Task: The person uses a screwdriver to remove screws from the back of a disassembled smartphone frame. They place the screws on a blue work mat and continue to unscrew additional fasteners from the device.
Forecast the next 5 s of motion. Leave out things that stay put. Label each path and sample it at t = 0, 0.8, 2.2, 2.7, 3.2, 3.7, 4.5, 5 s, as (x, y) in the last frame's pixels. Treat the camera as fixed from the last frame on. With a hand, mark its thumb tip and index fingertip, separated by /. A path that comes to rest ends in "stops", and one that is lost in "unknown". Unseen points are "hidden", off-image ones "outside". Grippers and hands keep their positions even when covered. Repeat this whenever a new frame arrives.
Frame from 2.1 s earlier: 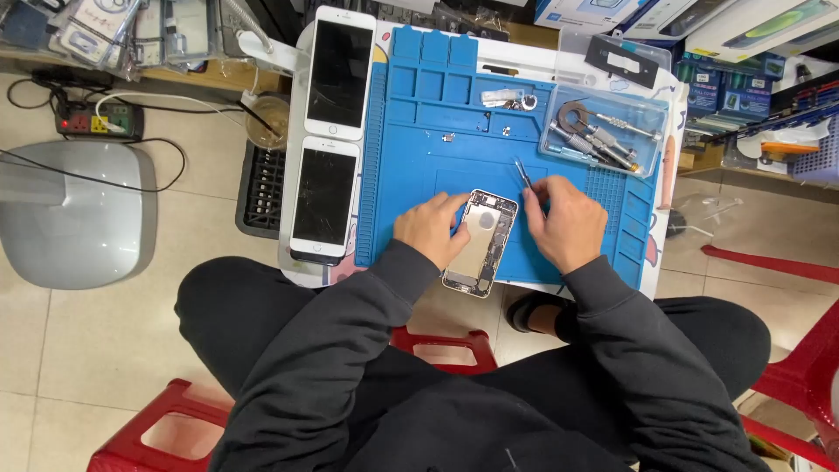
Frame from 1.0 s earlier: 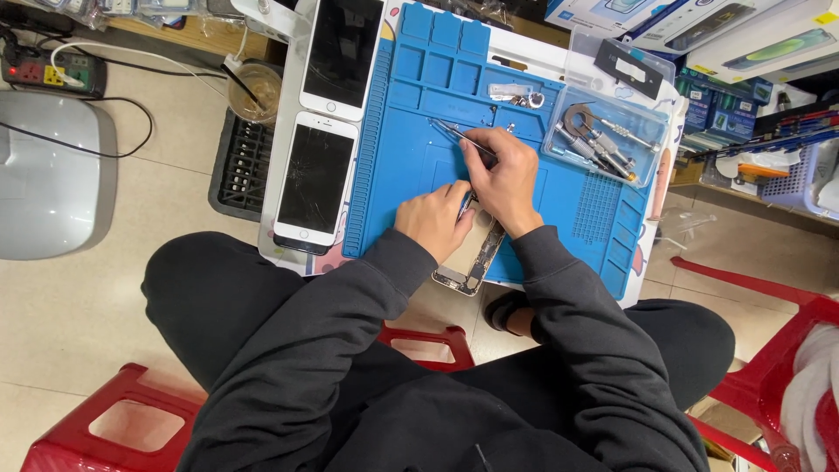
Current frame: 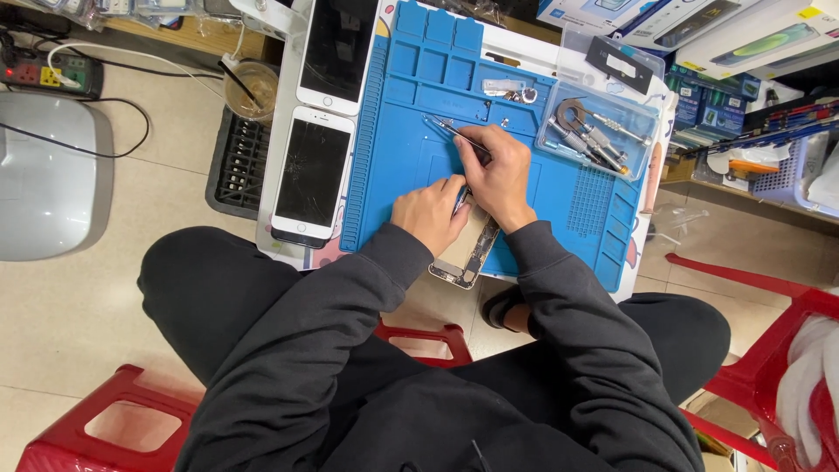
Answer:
metal tweezers: (463, 138) (483, 142) (524, 209) (520, 205) (521, 206) (523, 207) (524, 208) (553, 191)
right hand: (459, 137)/(458, 133) (483, 143)/(480, 142) (511, 200)/(511, 198) (511, 202)/(513, 199) (514, 201)/(514, 200) (514, 202)/(514, 201) (514, 202)/(514, 200) (538, 192)/(541, 181)

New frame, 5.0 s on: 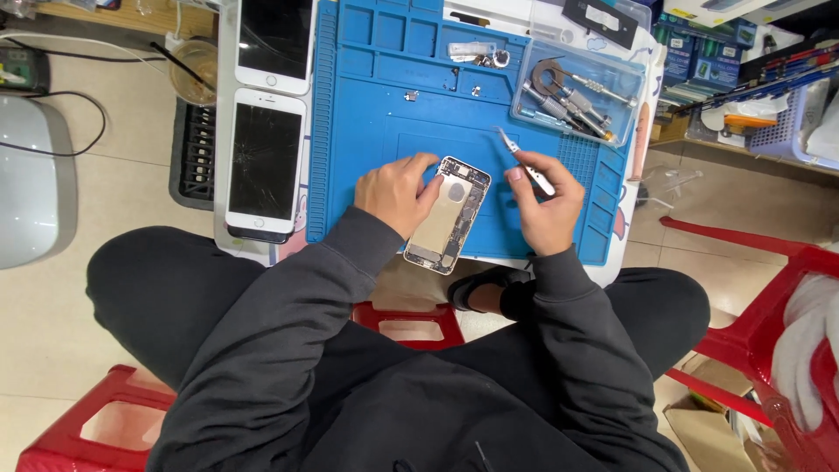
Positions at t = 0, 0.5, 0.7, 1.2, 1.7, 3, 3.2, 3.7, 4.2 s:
metal tweezers: (527, 165) (532, 158) (534, 159) (536, 162) (538, 171) (513, 191) stops
gray and silver precision screwdriver: (581, 105) (581, 105) (581, 105) (581, 105) (581, 105) (581, 105) (581, 105) (622, 91) (576, 141)
left hand: (438, 176)/(435, 161) (371, 103)/(389, 91) (361, 107)/(382, 101) (353, 105)/(371, 111) (376, 92)/(372, 106) (439, 159)/(435, 154) (448, 165)/(444, 160) (447, 158)/(451, 158) (465, 172)/(457, 159)
right hand: (512, 167)/(515, 155) (532, 161)/(531, 147) (532, 160)/(530, 147) (534, 160)/(530, 150) (532, 162)/(525, 160) (588, 131)/(581, 128) (599, 99)/(603, 96) (607, 89)/(612, 79) (562, 150)/(563, 136)

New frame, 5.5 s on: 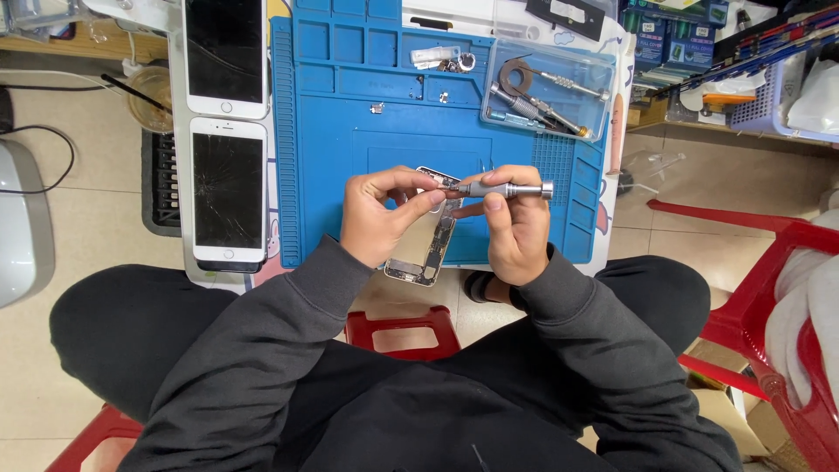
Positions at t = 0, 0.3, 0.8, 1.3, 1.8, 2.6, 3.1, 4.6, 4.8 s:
gray and silver precision screwdriver: (496, 190) (497, 186) (494, 186) (495, 188) (493, 184) (483, 170) (484, 170) (470, 161) (466, 165)
left hand: (445, 194)/(440, 185) (445, 194)/(440, 185) (444, 193)/(439, 184) (445, 195)/(438, 186) (444, 193)/(439, 186) (434, 182)/(432, 176) (433, 183)/(430, 175) (412, 199)/(407, 178) (411, 199)/(410, 178)
right hand: (495, 193)/(486, 181) (497, 191)/(488, 179) (492, 191)/(486, 178) (492, 193)/(485, 179) (489, 189)/(481, 178) (488, 170)/(475, 163) (490, 172)/(478, 163) (457, 162)/(453, 154) (454, 167)/(451, 159)

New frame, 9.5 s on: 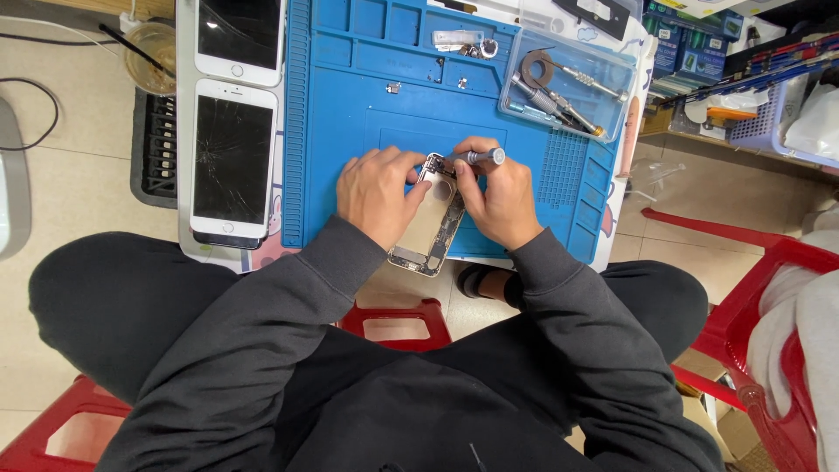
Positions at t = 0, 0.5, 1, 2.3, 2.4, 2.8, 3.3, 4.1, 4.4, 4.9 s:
gray and silver precision screwdriver: (475, 157) (474, 158) (476, 158) (503, 144) (503, 146) (499, 149) (516, 156) (513, 164) stops
left hand: (421, 184)/(423, 162) (422, 184)/(426, 155) (423, 185)/(428, 152) (427, 180)/(425, 141) (432, 177)/(429, 145) (441, 163)/(446, 161) (450, 165)/(455, 166) (453, 170)/(451, 175) stops
right hand: (462, 159)/(460, 148) (461, 161)/(460, 150) (463, 160)/(461, 149) (495, 146)/(489, 138) (497, 147)/(488, 140) (493, 152)/(482, 145) (519, 157)/(508, 149) (509, 167)/(500, 159) stops

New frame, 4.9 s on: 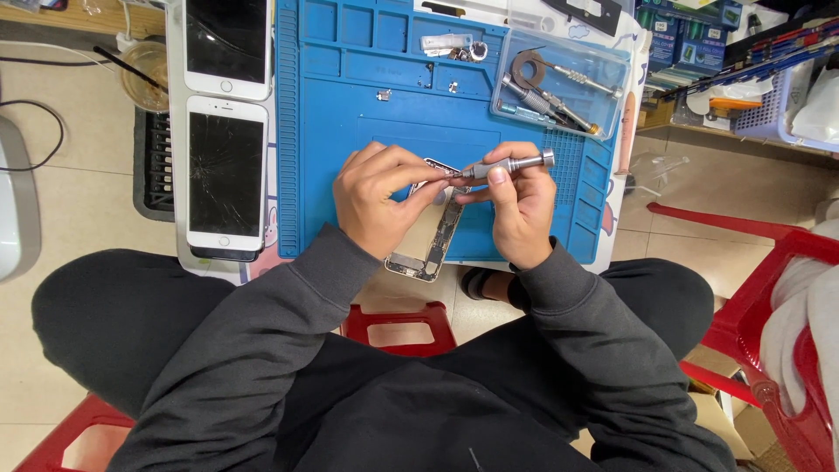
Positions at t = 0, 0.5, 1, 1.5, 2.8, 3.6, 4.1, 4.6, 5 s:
gray and silver precision screwdriver: (499, 167) (497, 161) (474, 153) (468, 158) (450, 154) hidden hidden hidden hidden
left hand: (441, 175)/(442, 178) (439, 185)/(431, 161) (420, 194)/(414, 172) (421, 192)/(415, 169) (428, 198)/(422, 178) (423, 197)/(421, 167) (412, 167)/(417, 161) (418, 171)/(417, 160) (416, 174)/(418, 161)
right hand: (496, 169)/(487, 161) (493, 163)/(486, 156) (463, 152)/(458, 147) (453, 159)/(450, 151) (431, 154)/(434, 137) (448, 144)/(436, 145) (441, 141)/(432, 141) (437, 141)/(429, 132) (432, 144)/(423, 127)

